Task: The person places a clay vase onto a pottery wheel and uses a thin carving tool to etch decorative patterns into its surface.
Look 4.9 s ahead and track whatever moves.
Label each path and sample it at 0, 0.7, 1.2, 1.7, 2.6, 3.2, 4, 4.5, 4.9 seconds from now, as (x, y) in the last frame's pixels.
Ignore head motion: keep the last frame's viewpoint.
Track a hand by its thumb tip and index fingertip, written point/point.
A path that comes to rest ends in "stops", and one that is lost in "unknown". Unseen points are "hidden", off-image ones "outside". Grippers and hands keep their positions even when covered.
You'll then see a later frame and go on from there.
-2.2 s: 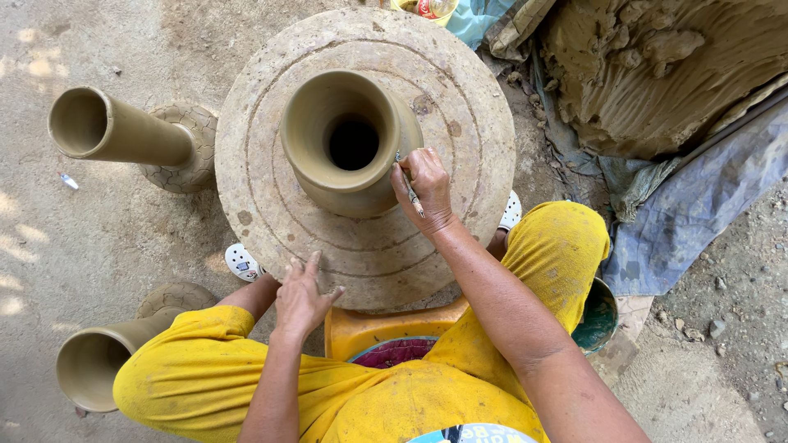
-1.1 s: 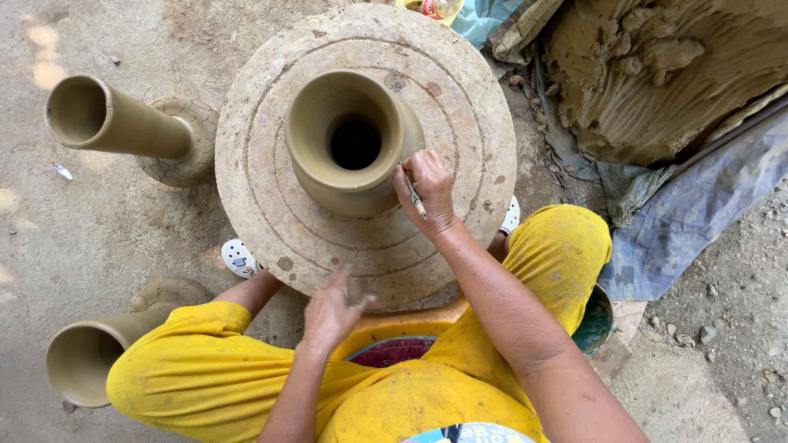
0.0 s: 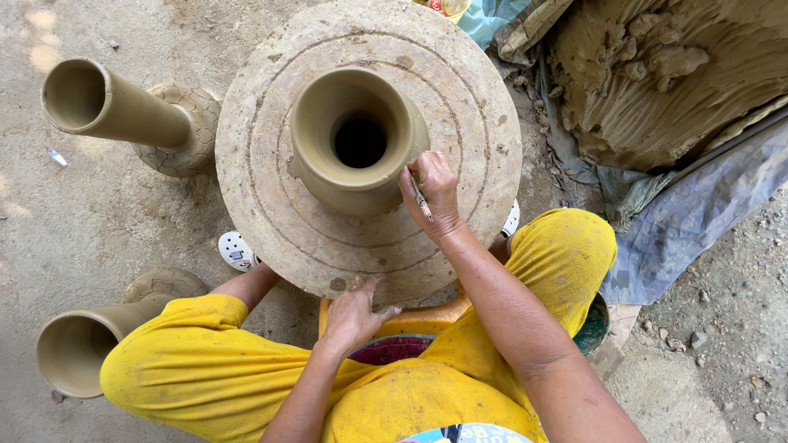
thin carving tool: (420, 197) (421, 195) (455, 248) (477, 260) (467, 161) (459, 173) (439, 185) (415, 225) (464, 193)
clump of clay shavings: hidden hidden hidden hidden (334, 261) (357, 265) (364, 263) (366, 260) (347, 252)
left hand: (397, 309)/(373, 273) (362, 289)/(337, 253) (391, 282)/(382, 245) (355, 266)/(356, 267) (338, 232)/(344, 234) (367, 238)/(373, 239) (355, 226)/(382, 242) (339, 224)/(380, 238) (369, 224)/(351, 213)
right hand: (405, 168)/(412, 171) (404, 168)/(411, 174) (427, 252)/(435, 253) (443, 251)/(446, 248) (449, 157)/(447, 150) (438, 170)/(435, 162) (421, 182)/(417, 176) (399, 235)/(393, 232) (455, 186)/(454, 193)

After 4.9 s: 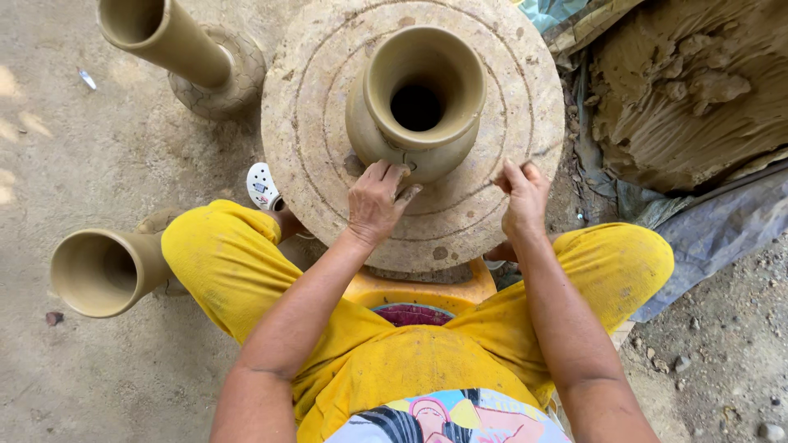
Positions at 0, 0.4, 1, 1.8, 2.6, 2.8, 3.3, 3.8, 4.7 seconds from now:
thin carving tool: (511, 174) (505, 191) (521, 173) (471, 185) (471, 200) (476, 193) (463, 207) (467, 211) (474, 199)
clump of clay shavings: (392, 210) (377, 200) (350, 182) (389, 215) (401, 226) (403, 228) (403, 229) (401, 229) (400, 217)
left hand: (416, 187)/(402, 172) (410, 178)/(398, 158) (344, 158)/(343, 160) (396, 191)/(399, 188) (407, 193)/(419, 204) (414, 202)/(425, 208) (416, 220)/(428, 200) (414, 216)/(427, 199) (405, 190)/(416, 201)
right hand: (503, 166)/(501, 172) (503, 184)/(499, 193) (520, 161)/(515, 171) (456, 179)/(456, 172) (447, 201)/(445, 207) (463, 180)/(460, 182) (449, 200)/(447, 196) (445, 193)/(443, 191) (456, 197)/(454, 194)

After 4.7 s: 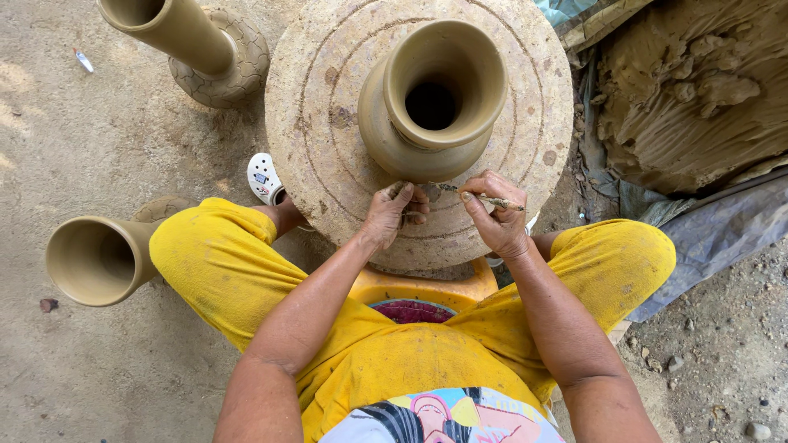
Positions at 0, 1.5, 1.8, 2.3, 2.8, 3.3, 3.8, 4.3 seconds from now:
thin carving tool: (483, 197) (487, 186) (492, 181) (486, 202) (500, 186) (485, 207) (486, 201) (502, 177)
left hand: (410, 184)/(420, 195) (452, 223)/(456, 231) (451, 232)/(452, 239) (401, 198)/(393, 197) (406, 206)/(399, 205) (409, 202)/(414, 208) (386, 185)/(401, 193) (469, 271)/(468, 254)
right hand: (464, 193)/(462, 190) (475, 179)/(474, 171) (480, 173)/(482, 166) (469, 198)/(462, 196) (484, 177)/(478, 174) (469, 214)/(467, 215) (477, 200)/(480, 207) (447, 219)/(419, 226)

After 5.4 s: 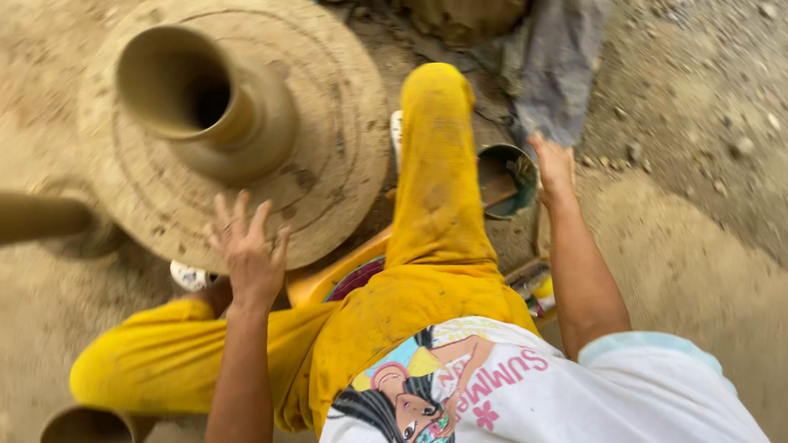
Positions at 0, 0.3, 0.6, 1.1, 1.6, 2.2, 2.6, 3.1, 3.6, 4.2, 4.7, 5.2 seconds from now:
thin carving tool: (329, 130) (329, 130) (329, 130) (328, 104) (294, 242) (304, 195) (319, 207) (314, 242) (315, 257) (349, 200) (303, 136) (286, 145)
left hand: (288, 231)/(267, 207) (285, 248)/(251, 211) (295, 258)/(264, 232) (282, 251)/(256, 231) (232, 234)/(239, 222) (241, 234)/(249, 225) (262, 232)/(266, 233) (249, 233)/(251, 226) (253, 231)/(253, 228) (257, 231)/(260, 225) (281, 262)/(222, 230) (287, 264)/(230, 232)
right hand: (542, 133)/(535, 135) (541, 88)/(545, 75) (344, 135)/(338, 125) (338, 124)/(334, 107) (321, 253)/(305, 241) (289, 206)/(296, 193) (286, 223)/(284, 213) (276, 242)/(275, 235) (274, 250)/(269, 249) (305, 199)/(306, 202) (271, 139)/(272, 139) (261, 146)/(256, 141)

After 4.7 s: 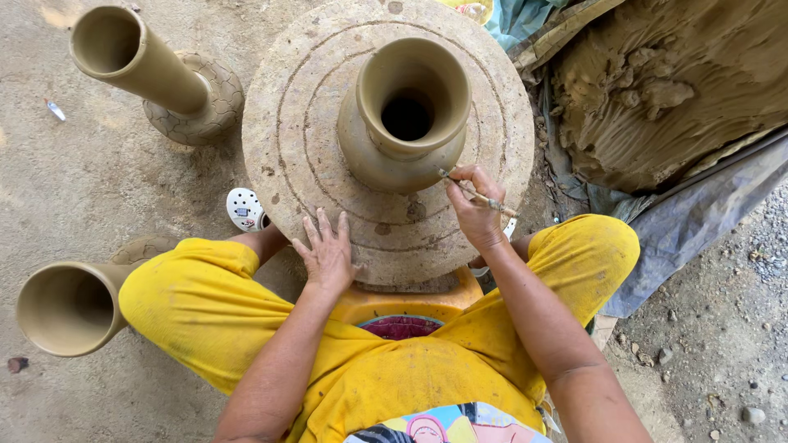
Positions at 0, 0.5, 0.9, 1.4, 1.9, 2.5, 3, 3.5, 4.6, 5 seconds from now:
thin carving tool: (477, 194) (461, 194) (459, 193) (464, 193) (470, 197) (478, 205) (480, 199) (476, 200) (490, 189) (478, 187)
right hand: (448, 177)/(450, 179) (438, 179)/(441, 174) (438, 179)/(441, 173) (444, 181)/(447, 175) (452, 184)/(454, 179) (454, 190)/(456, 188) (457, 187)/(458, 185) (454, 192)/(455, 187) (460, 175)/(462, 173) (452, 173)/(454, 172)

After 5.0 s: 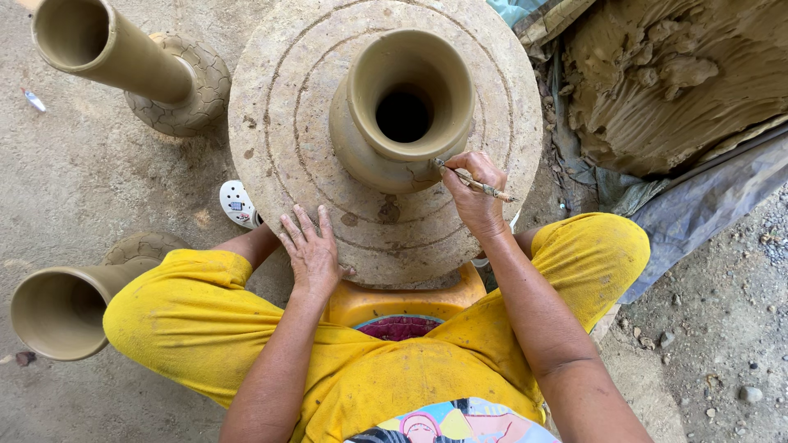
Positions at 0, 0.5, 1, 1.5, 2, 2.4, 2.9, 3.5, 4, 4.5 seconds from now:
thin carving tool: (474, 183) (473, 190) (476, 198) (473, 212) (471, 215) (465, 217) (465, 218) (486, 207) (472, 206) (464, 210)
left hand: (353, 273)/(318, 205) (353, 272)/(317, 205) (352, 269)/(317, 203) (352, 270)/(318, 203) (351, 268)/(317, 203) (351, 267)/(316, 203) (352, 268)/(317, 202) (339, 263)/(301, 203) (352, 272)/(306, 215) (349, 269)/(310, 213)
right hand: (446, 168)/(448, 167) (450, 173)/(456, 174) (453, 177)/(455, 179) (453, 186)/(455, 187) (452, 189)/(455, 190) (447, 192)/(451, 192) (447, 193)/(450, 194) (463, 186)/(467, 186) (448, 192)/(450, 189) (438, 195)/(441, 193)

